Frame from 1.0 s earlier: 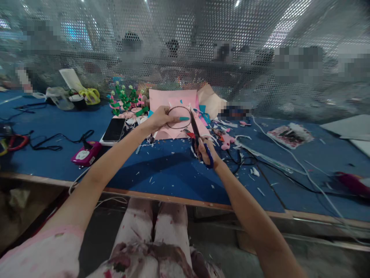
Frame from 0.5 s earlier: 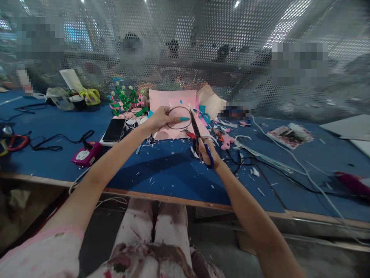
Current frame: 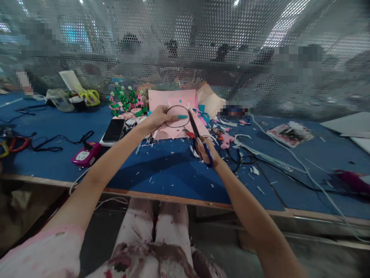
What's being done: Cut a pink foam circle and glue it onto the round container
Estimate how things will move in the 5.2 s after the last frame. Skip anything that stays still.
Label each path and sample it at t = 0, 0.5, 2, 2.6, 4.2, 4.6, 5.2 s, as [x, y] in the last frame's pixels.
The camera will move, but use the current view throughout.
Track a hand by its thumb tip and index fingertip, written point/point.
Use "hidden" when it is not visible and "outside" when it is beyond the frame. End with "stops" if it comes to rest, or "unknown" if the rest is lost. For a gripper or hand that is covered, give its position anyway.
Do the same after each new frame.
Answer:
round container with pink foam: [177, 117] [177, 118] [174, 118] [174, 120] [171, 120] stops
left hand: [183, 119]/[177, 117] [182, 119]/[175, 118] [180, 122]/[172, 118] [181, 126]/[171, 121] [176, 122]/[170, 121] [176, 125]/[168, 125] [176, 124]/[168, 124]

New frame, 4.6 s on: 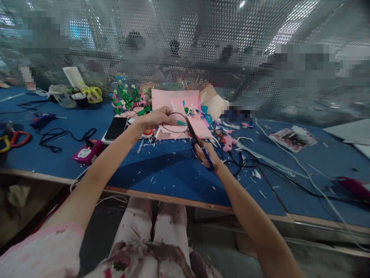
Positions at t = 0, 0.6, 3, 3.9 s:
round container with pink foam: [175, 122] [175, 122] [184, 113] [185, 113]
left hand: [180, 125]/[172, 125] [180, 124]/[171, 124] [190, 115]/[186, 118] [191, 117]/[187, 120]
right hand: [192, 145]/[193, 150] [191, 145]/[195, 150] [199, 141]/[191, 146] [199, 143]/[194, 148]

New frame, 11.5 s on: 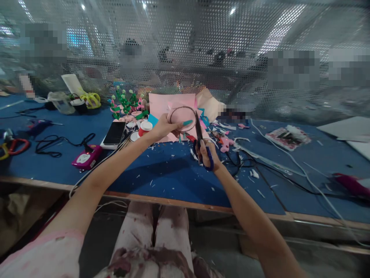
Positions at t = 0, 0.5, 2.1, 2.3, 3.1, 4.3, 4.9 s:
left hand: [191, 123]/[182, 125] [190, 122]/[180, 125] [187, 125]/[174, 125] [186, 125]/[174, 125] [187, 125]/[174, 125] [185, 122]/[173, 122] [186, 122]/[173, 122]

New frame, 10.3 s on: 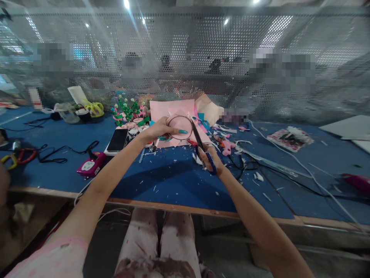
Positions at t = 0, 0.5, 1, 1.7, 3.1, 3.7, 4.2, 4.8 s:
left hand: [183, 134]/[172, 128] [182, 135]/[170, 128] [185, 127]/[178, 125] [184, 126]/[174, 126] stops

